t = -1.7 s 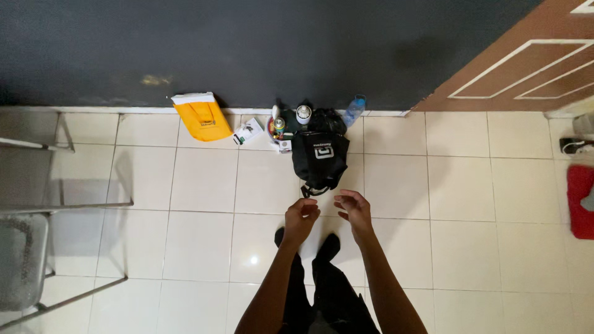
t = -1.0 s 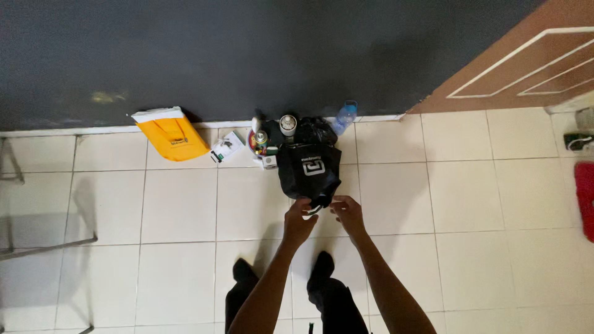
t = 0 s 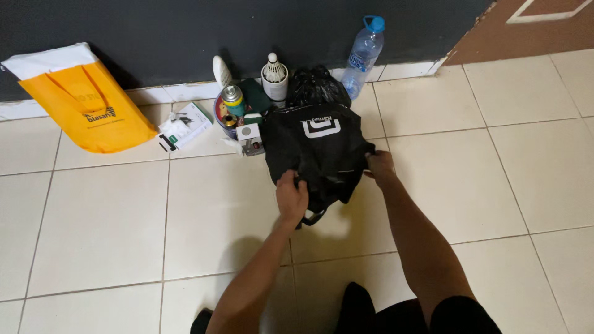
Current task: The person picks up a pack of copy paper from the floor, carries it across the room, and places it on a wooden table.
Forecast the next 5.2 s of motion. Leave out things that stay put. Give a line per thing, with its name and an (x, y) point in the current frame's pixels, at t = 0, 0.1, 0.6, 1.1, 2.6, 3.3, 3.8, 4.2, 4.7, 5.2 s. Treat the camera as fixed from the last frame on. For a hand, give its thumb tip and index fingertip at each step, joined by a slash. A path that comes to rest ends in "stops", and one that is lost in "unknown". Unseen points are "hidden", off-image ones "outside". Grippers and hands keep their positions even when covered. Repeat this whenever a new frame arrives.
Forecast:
black tote bag with white logo: (318, 154) (320, 159) (321, 155) (318, 157) (331, 146) (341, 190) (334, 199) (338, 185) (328, 188) (328, 198)
left hand: (301, 182)/(297, 175) (302, 182)/(296, 170) (311, 179)/(291, 168) (282, 158)/(273, 153) (233, 132)/(239, 129) (288, 131)/(292, 128) (294, 139)/(299, 133) (297, 153)/(281, 132) (233, 140)/(233, 142) (291, 124)/(291, 121)
right hand: (366, 154)/(367, 154) (373, 151)/(371, 151) (378, 152)/(385, 147) (369, 165)/(371, 157) (432, 87)/(421, 88) (321, 164)/(320, 135) (301, 165)/(309, 124) (312, 137)/(314, 124) (344, 107)/(329, 99) (313, 110)/(303, 110)

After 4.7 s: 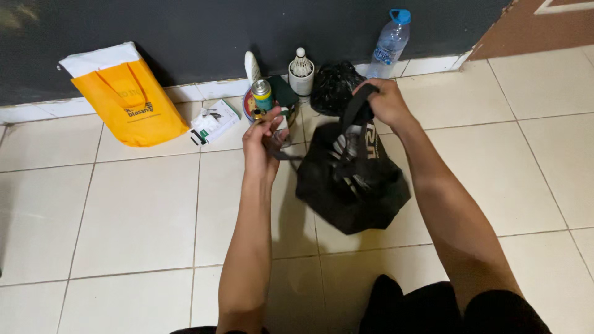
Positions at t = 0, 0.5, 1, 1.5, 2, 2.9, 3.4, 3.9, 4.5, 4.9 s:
black tote bag with white logo: (353, 178) (353, 186) (351, 187) (353, 188) (352, 186) (356, 187) (365, 181) (358, 176) (348, 179) (358, 170)
left hand: (266, 126)/(266, 129) (321, 111)/(320, 109) (344, 133)/(342, 117) (316, 120)/(322, 124) (313, 116)/(317, 119) (336, 144)/(331, 129) (346, 155)/(342, 152) (335, 181)/(332, 183) (283, 143)/(287, 146) (313, 128)/(316, 138)
right hand: (369, 98)/(355, 91) (343, 97)/(333, 97) (333, 114)/(334, 103) (332, 118)/(320, 114) (324, 129)/(330, 121) (332, 124)/(339, 123) (364, 97)/(376, 101) (405, 104)/(415, 111) (354, 141)/(351, 146) (405, 83)/(401, 107)

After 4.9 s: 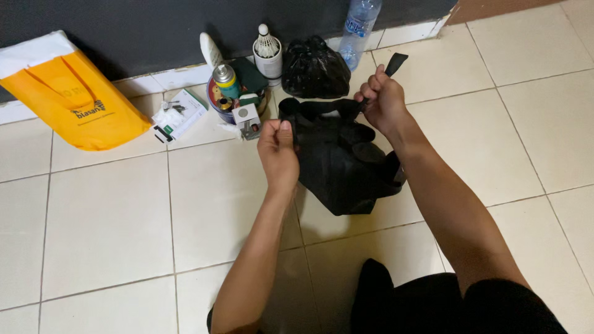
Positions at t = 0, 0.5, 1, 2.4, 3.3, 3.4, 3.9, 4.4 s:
black tote bag with white logo: (340, 160) (339, 161) (333, 166) (340, 172) stops
left hand: (287, 119)/(292, 130) (299, 143)/(300, 149) (264, 142)/(272, 144) (314, 142)/(323, 134) (313, 121)/(305, 125) (315, 122)/(309, 120) (324, 132)/(320, 129) (313, 128)/(307, 114)
right hand: (383, 60)/(381, 86) (387, 78)/(383, 90) (367, 62)/(364, 88) (325, 131)/(317, 124) (329, 131)/(321, 120) (328, 128)/(322, 121) (331, 125)/(330, 117) (325, 137)/(314, 121)

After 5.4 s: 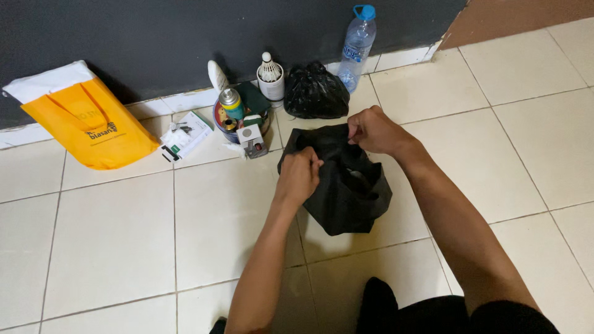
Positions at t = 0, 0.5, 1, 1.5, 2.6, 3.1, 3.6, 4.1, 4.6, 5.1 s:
black tote bag with white logo: (340, 182) (341, 193) (329, 171) (334, 155) (333, 160) (311, 162) (312, 160) (313, 163) (311, 181) (314, 170)
left hand: (315, 162)/(315, 162) (308, 181)/(321, 134) (278, 144)/(289, 133) (286, 131)/(278, 126) (274, 157)/(277, 151) (243, 141)/(246, 137) (247, 152)/(247, 151) (251, 156)/(241, 153) (265, 163)/(251, 159) (271, 166)/(263, 155)
right hand: (354, 139)/(354, 138) (319, 195)/(325, 153) (373, 176)/(373, 170) (406, 118)/(408, 113) (398, 139)/(392, 136) (378, 111)/(370, 117) (378, 108)/(370, 110) (379, 121)/(381, 117) (302, 174)/(316, 125) (339, 149)/(323, 133)

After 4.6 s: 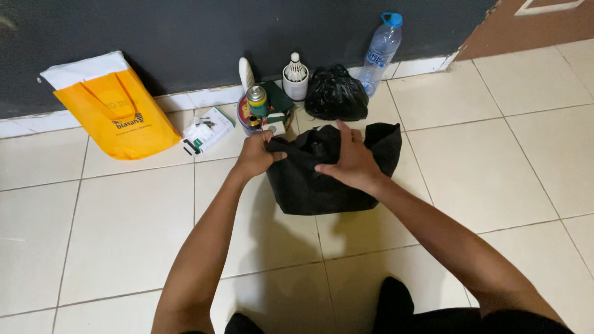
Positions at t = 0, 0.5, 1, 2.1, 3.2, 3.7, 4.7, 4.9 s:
black tote bag with white logo: (329, 174) (333, 163) (354, 165) (357, 171) (367, 155) (488, 97) hidden hidden
left hand: (284, 155)/(272, 151) (291, 158)/(284, 147) (294, 146)/(302, 130) (351, 121)/(356, 96) (337, 104)/(328, 104) (401, 24)/(394, 23) unknown
right hand: (322, 166)/(339, 119) (359, 144)/(344, 128) (377, 144)/(370, 137) (387, 186)/(408, 179) (428, 159)/(426, 159) outside unknown

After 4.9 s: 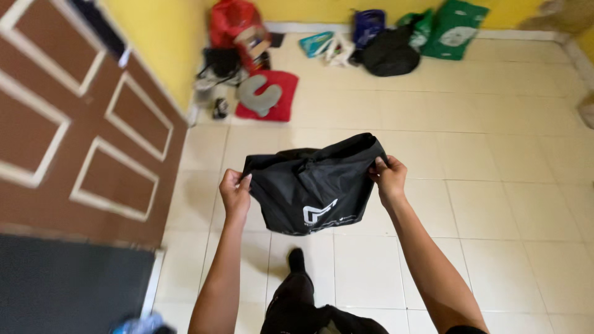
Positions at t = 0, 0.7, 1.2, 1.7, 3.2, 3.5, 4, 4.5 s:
black tote bag with white logo: (312, 186) (380, 120) (432, 69) (491, 33) outside outside outside (485, 1)
left hand: (251, 175)/(245, 181) (334, 97)/(328, 99) (388, 50)/(384, 52) (451, 14)/(446, 16) outside outside outside outside
right hand: (377, 157)/(375, 160) (449, 114)/(445, 115) (496, 60)/(493, 58) (553, 30)/(549, 27) outside outside outside (507, 6)/(505, 6)

